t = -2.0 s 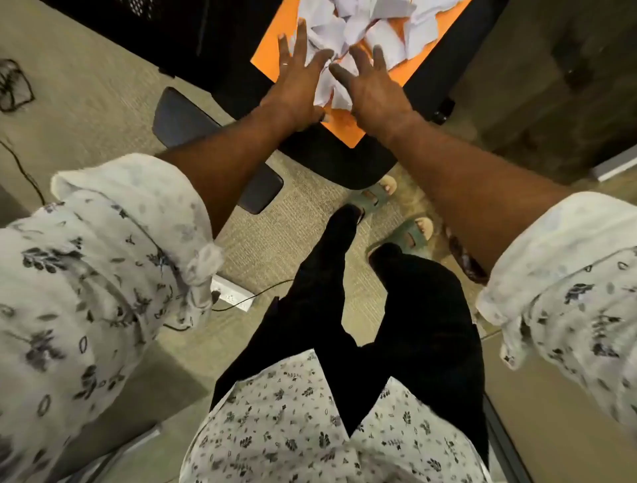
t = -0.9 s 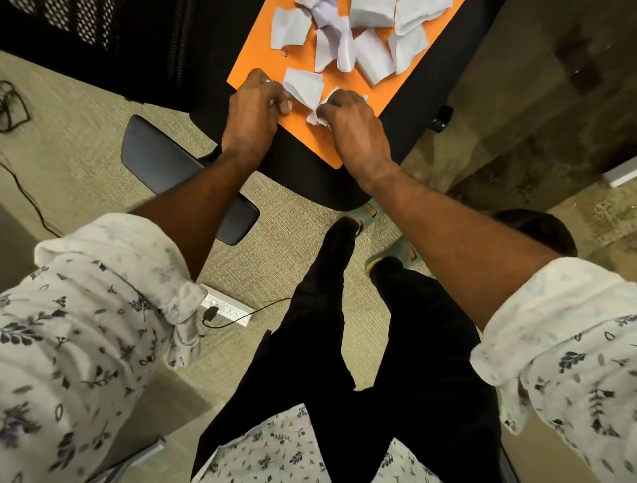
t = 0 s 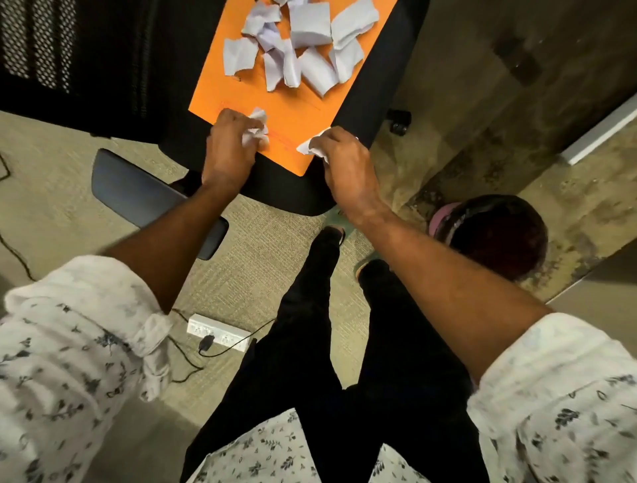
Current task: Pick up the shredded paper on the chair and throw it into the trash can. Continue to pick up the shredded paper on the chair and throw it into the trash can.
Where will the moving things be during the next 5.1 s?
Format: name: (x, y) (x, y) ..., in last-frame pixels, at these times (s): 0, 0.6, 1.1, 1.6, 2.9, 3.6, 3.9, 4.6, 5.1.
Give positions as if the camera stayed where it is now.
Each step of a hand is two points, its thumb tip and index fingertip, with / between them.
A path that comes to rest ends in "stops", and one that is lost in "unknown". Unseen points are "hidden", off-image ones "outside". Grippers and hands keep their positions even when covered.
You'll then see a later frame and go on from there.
small bunch of white paper scraps: (257, 129) (499, 210) (529, 249) (505, 263) hidden hidden hidden hidden hidden
small bunch of white paper scraps: (315, 145) (539, 227) (543, 281) (519, 270) hidden hidden hidden hidden hidden
bunch of white and lilac paper scraps: (251, 60) (251, 60) (251, 60) (251, 60) (251, 60) (251, 60) (251, 60) (251, 60) (262, 65)
large bunch of white paper scraps: (323, 35) (323, 35) (323, 35) (323, 35) (323, 35) (323, 35) (323, 35) (323, 35) (312, 54)
left hand: (261, 135)/(258, 123) (499, 227)/(499, 210) (525, 262)/(522, 250) (516, 269)/(515, 248) outside (368, 5)/outside (279, 53)/outside (309, 85)/(281, 45) (288, 100)/(273, 76)
right hand: (327, 157)/(310, 144) (540, 236)/(537, 223) (529, 277)/(535, 272) (523, 266)/(530, 267) outside (423, 9)/outside (322, 45)/outside (324, 83)/(325, 35) (323, 80)/(319, 60)

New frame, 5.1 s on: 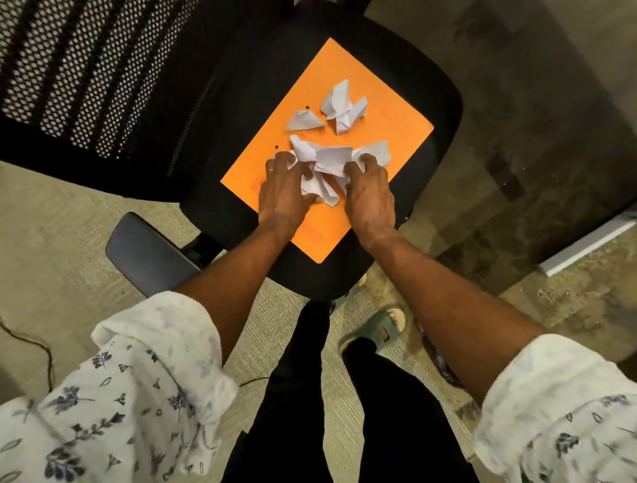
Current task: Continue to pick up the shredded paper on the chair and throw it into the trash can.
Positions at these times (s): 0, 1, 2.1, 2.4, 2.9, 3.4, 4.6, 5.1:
bunch of white and lilac paper scraps: (301, 162) (297, 171) (281, 219) (278, 208) (303, 186) (479, 214) (482, 349) hidden
large bunch of white paper scraps: (348, 164) (344, 152) (347, 144) (361, 150) (379, 158) (545, 243) (496, 367) hidden
left hand: (319, 197)/(309, 174) (290, 183)/(294, 179) (274, 226)/(278, 216) (271, 213)/(273, 194) (299, 185)/(299, 174) (489, 219)/(483, 209) (499, 352)/(492, 336) (578, 402)/(585, 364)
right hand: (355, 187)/(353, 170) (356, 167)/(352, 153) (350, 145)/(353, 143) (361, 155)/(365, 148) (379, 161)/(388, 158) (546, 249)/(556, 256) (510, 373)/(500, 374) (592, 412)/(581, 414)

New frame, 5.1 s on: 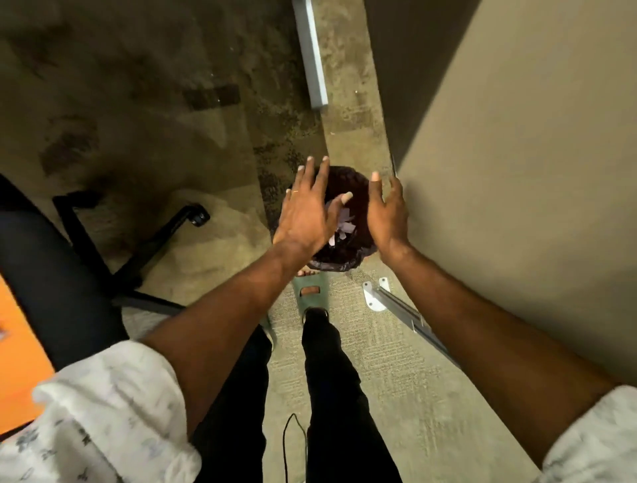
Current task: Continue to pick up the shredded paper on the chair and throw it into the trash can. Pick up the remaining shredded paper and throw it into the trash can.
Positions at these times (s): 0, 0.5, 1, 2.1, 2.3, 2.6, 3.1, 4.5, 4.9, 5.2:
crumpled white paper scrap: outside outside outside outside outside outside outside (318, 203) hidden hidden
bunch of folded white paper scraps: outside outside outside outside outside outside outside (364, 209) hidden hidden
left hand: (347, 190)/(322, 157) (172, 35)/outside outside outside outside outside outside (320, 214)/(314, 195) (329, 217)/(315, 199) (343, 183)/(315, 167)
right hand: (374, 175)/(391, 176) outside outside outside outside outside outside (348, 209)/(357, 210) (362, 204)/(365, 216) (370, 189)/(381, 193)

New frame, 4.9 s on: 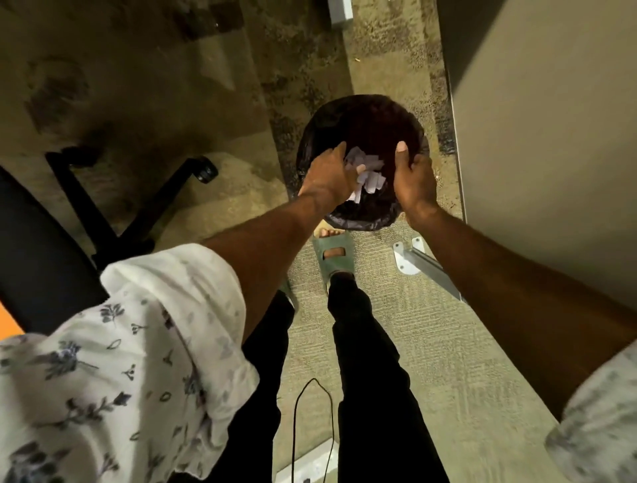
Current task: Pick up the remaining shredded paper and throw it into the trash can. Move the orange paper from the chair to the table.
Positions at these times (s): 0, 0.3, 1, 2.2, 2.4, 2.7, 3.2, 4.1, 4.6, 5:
orange paper folder: (6, 325) (6, 325) (6, 325) (6, 325) (6, 325) outside outside hidden hidden hidden
left hand: (357, 163)/(339, 141) (381, 104)/(340, 87) unknown
right hand: (401, 144)/(403, 162) (419, 114)/(431, 124) outside outside outside outside outside unknown

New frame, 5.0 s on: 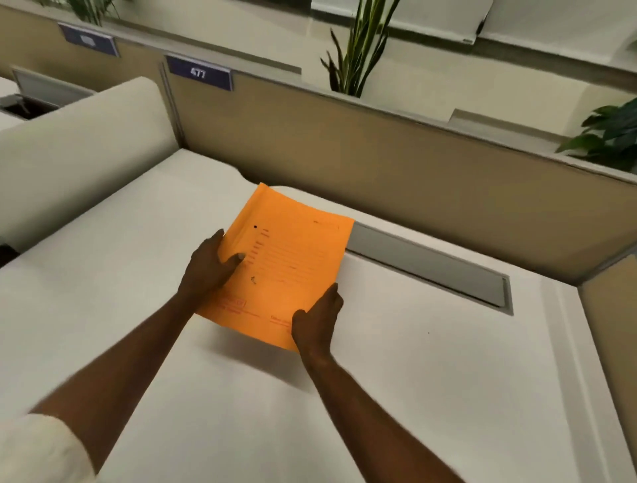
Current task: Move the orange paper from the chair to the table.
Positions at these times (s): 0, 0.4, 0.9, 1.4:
orange paper folder: (277, 266) (287, 225) (298, 224) (299, 221)
left hand: (246, 253)/(222, 235) (269, 236)/(249, 209) (277, 252)/(271, 218) (275, 249)/(271, 216)
right hand: (308, 316)/(338, 285) (302, 258)/(331, 231) (283, 258)/(296, 241) (281, 257)/(294, 239)

